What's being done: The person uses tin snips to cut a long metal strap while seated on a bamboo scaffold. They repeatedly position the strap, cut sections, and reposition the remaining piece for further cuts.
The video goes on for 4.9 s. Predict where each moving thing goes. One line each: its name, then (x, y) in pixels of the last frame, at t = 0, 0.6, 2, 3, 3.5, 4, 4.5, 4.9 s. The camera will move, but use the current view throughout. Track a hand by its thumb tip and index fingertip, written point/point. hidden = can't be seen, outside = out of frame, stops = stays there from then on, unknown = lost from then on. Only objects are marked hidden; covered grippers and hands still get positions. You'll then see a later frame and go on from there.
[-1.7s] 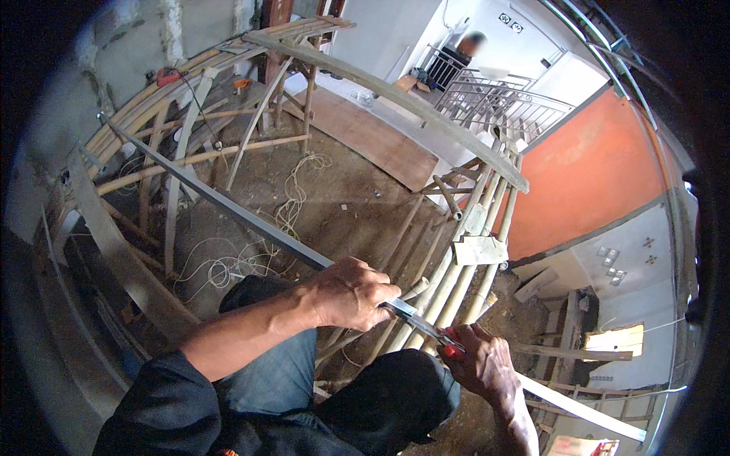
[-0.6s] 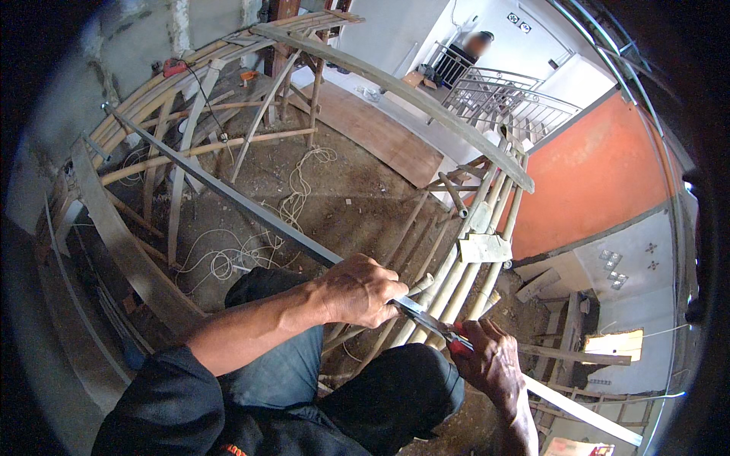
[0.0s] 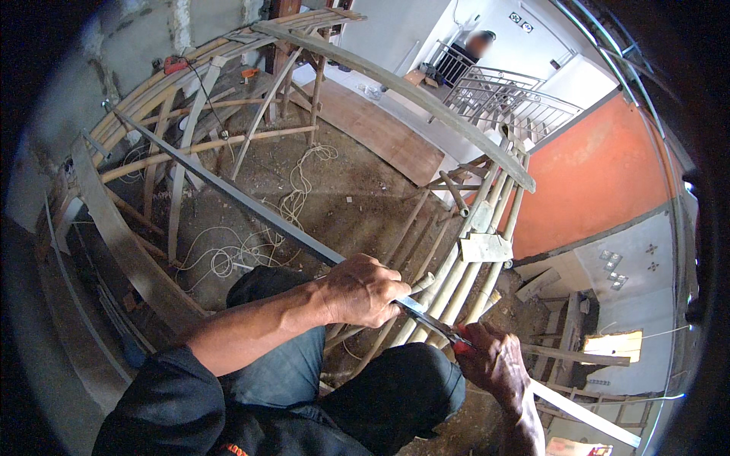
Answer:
right hand: (460, 345)/(462, 332) (459, 347)/(464, 338) (465, 353)/(467, 338) (456, 349)/(457, 338) (452, 344)/(458, 338) (448, 341)/(458, 335) (449, 336)/(460, 337) (470, 343)/(480, 338)

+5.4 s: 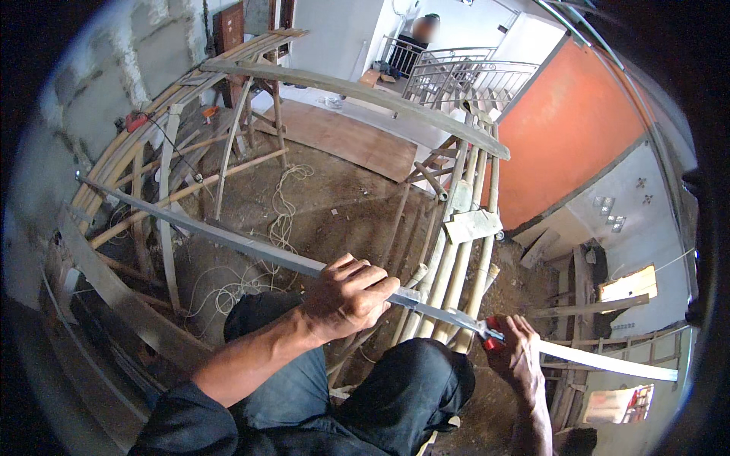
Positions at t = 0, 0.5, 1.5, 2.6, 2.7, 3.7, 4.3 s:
red-handled tin snips: (482, 332) (466, 336) (454, 329) stops
left hand: (382, 300)/(388, 288) (393, 310)/(405, 286) (394, 319)/(403, 288) (394, 319)/(390, 300) stops
right hand: (490, 344)/(495, 322) (467, 346)/(473, 324) (459, 338)/(459, 320) (455, 336)/(460, 316) (454, 335)/(460, 315) (462, 334)/(458, 319) (459, 337)/(460, 323)

